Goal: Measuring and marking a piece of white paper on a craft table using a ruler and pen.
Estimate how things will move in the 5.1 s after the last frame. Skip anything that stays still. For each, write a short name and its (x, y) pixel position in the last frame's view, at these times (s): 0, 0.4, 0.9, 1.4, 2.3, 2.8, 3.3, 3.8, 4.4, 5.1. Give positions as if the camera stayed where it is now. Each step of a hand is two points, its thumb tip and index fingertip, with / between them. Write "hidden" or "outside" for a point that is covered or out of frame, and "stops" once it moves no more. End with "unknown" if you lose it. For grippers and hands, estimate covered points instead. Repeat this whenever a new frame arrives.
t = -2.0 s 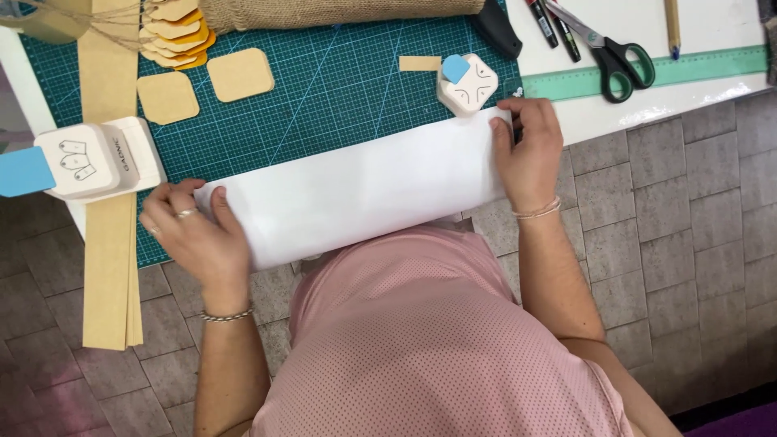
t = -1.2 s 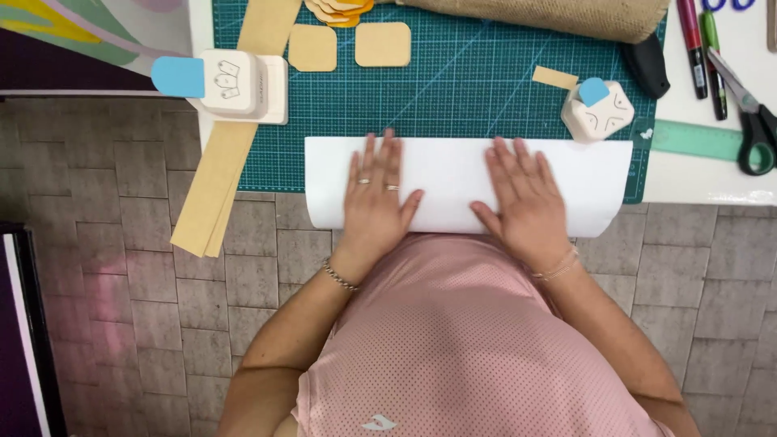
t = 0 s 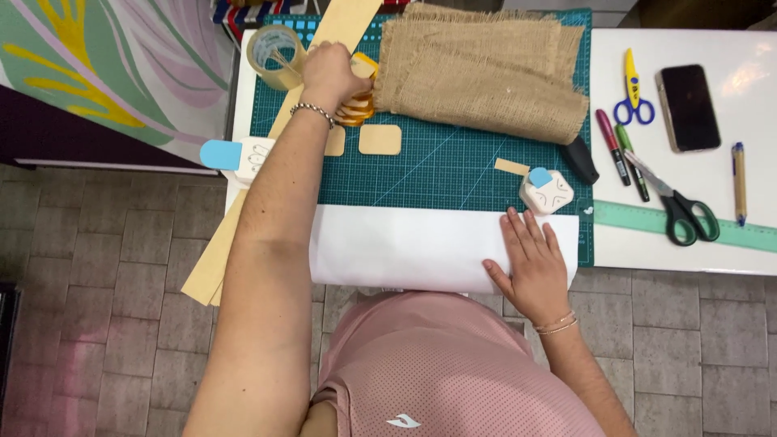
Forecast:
tan and gold gift tag with string: (358, 69) (323, 132) (322, 222) stops
left hand: (373, 82)/(347, 65) (317, 152)/(312, 119) (315, 240)/(320, 208) (313, 242)/(324, 207) (316, 220)/(313, 224) (311, 229)/(314, 226) (315, 241)/(309, 206) stops
right hand: (484, 261)/(503, 217) (487, 261)/(506, 218) (486, 262)/(507, 219) (487, 261)/(508, 218) (419, 268)/(414, 228) (352, 263)/(333, 230) (350, 262)/(334, 230) stops

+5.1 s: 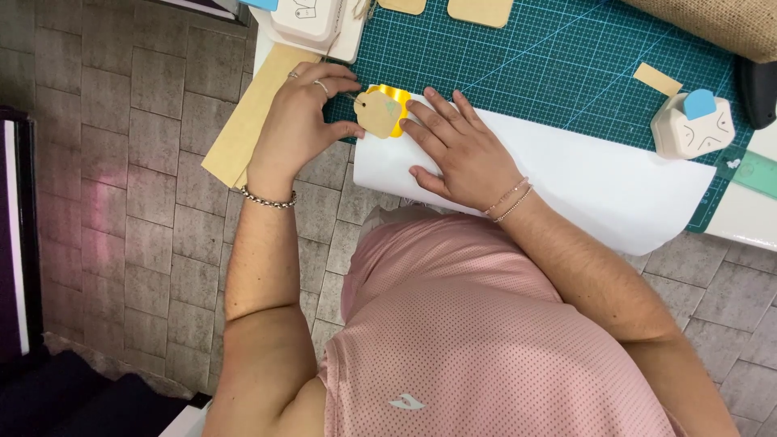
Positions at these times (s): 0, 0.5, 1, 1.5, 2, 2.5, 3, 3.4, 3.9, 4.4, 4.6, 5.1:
left hand: (367, 134)/(360, 85) (372, 121)/(361, 93) (382, 133)/(365, 104) (382, 131)/(365, 107) (378, 129)/(369, 114) (378, 128)/(370, 113) (378, 129)/(369, 112) (378, 128)/(369, 113) (380, 128)/(370, 111) (380, 128)/(370, 111) (381, 128)/(370, 111) (381, 123)/(379, 100)

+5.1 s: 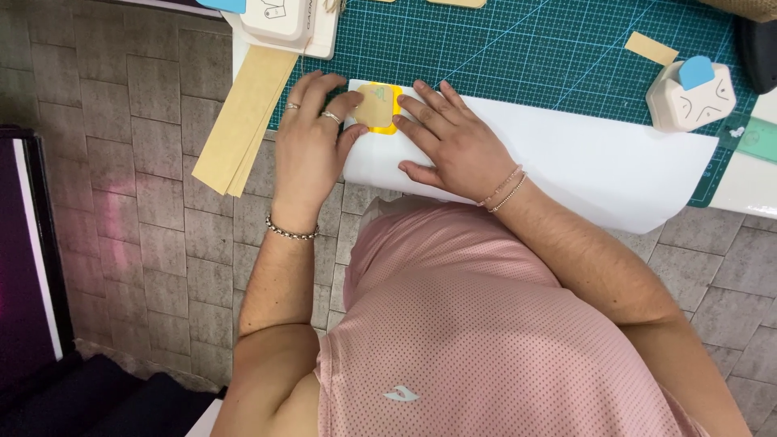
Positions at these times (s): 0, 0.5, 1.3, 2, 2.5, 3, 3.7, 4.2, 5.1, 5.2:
tan and gold gift tag with string: (376, 107) (380, 106) (372, 103) (370, 104) (369, 105) (394, 104) (388, 110) stops
tan pen with blue ends: hidden hidden outside outside outside (760, 122) (386, 142) (375, 147) (377, 146) (385, 141)
left hand: (362, 122)/(358, 98) (372, 117)/(364, 123) (350, 125)/(371, 124) (364, 124)/(376, 117) (373, 128)/(375, 119) (359, 118)/(371, 129) (377, 104)/(384, 104) (384, 83)/(393, 87) (383, 96)/(393, 92) (382, 99)/(395, 90)
right hand: (396, 165)/(395, 120) (398, 164)/(397, 121) (753, 162)/(756, 151) outside outside unknown

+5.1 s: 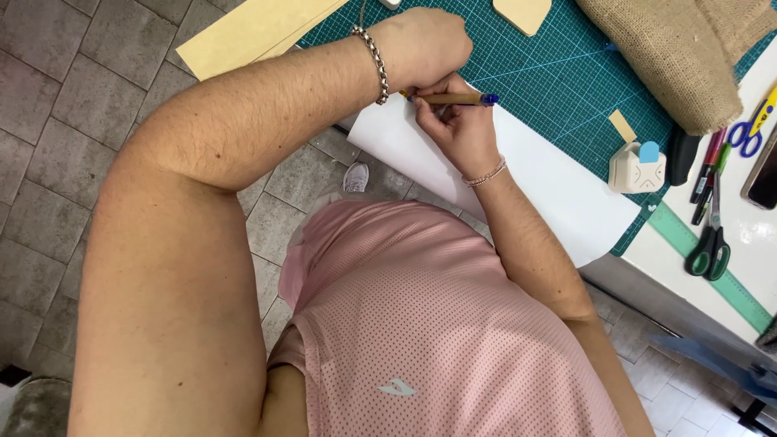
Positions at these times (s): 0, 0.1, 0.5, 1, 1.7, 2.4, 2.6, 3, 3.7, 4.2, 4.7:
tan and gold gift tag with string: (408, 92) (409, 93) (424, 88) (473, 38) (466, 17) stops
tan pen with blue ends: (454, 98) (470, 95) (544, 201) (570, 217) (613, 224) (638, 233) (719, 275) (709, 268) (711, 286) (746, 307) (757, 337)
green plastic ruler: (714, 271) (714, 271) (714, 271) (714, 271) (714, 271) (714, 271) (714, 271) (736, 273) (752, 288) (776, 301) (760, 313)
left hand: (419, 73)/(430, 74) (417, 76)/(431, 73) (410, 88)/(443, 49) (473, 40)/(495, 25) (460, 200)/(498, 157) (469, 203)/(505, 157) (477, 204)/(519, 162) (461, 206)/(501, 160) (447, 204)/(494, 158) (450, 205)/(496, 158) (456, 206)/(497, 158)
right hand: (418, 101)/(423, 96) (427, 98)/(436, 96) (526, 177)/(517, 164) (509, 202)/(528, 179) (537, 195)/(548, 173) (590, 203)/(596, 192) (689, 249)/(693, 242) (677, 243)/(690, 235) (698, 259)/(698, 252) (725, 274)/(725, 274) (713, 279)/(709, 285)

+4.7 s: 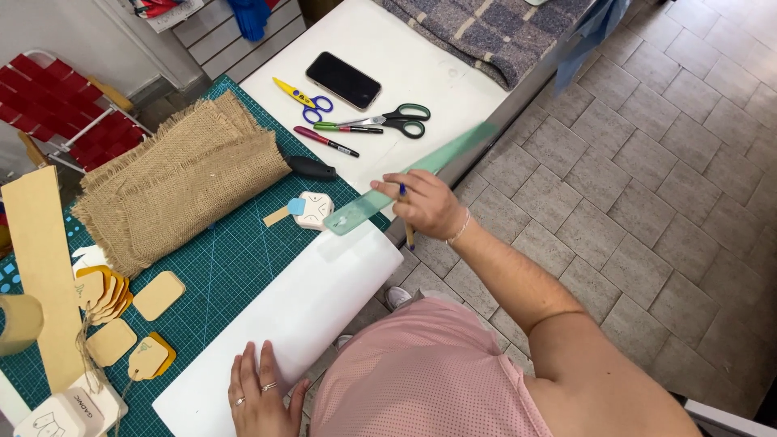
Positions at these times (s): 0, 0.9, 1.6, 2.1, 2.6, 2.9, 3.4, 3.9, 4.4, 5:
tan pen with blue ends: (407, 218) (300, 356) (298, 352) (300, 344) (295, 349) (279, 338) (282, 361) (276, 373) (278, 372) (276, 364)
green plastic ruler: (415, 176) (256, 359) (244, 375) (243, 378) (258, 430) outside outside outside outside outside
left hand: (306, 377)/(264, 344) (276, 375)/(259, 347) (271, 358)/(262, 348) (260, 364)/(262, 351) outside/(226, 436) (191, 427)/outside outside outside/(158, 432) (207, 430)/(174, 422) (199, 429)/(173, 416)
right hand: (387, 200)/(392, 203) (283, 352)/(270, 353) (293, 373)/(252, 351) (302, 373)/(279, 346) (288, 372)/(254, 346) (265, 354)/(259, 339) (262, 369)/(262, 361) (264, 380)/(270, 373) (270, 367)/(277, 368) (264, 366)/(258, 362)

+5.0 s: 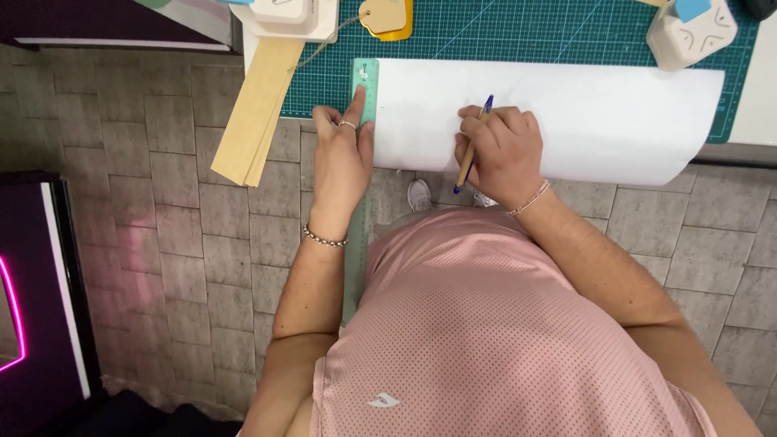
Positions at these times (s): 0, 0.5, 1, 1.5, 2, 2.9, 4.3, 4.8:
green plastic ruler: (359, 194) (360, 191) (362, 192) (363, 191) (382, 188) (398, 186) stops
left hand: (367, 123)/(359, 89) (369, 121)/(358, 87) (370, 121)/(359, 86) (367, 122)/(360, 86) (393, 123)/(385, 87) (406, 120)/(395, 83) (406, 138)/(396, 86) (406, 137)/(396, 85)

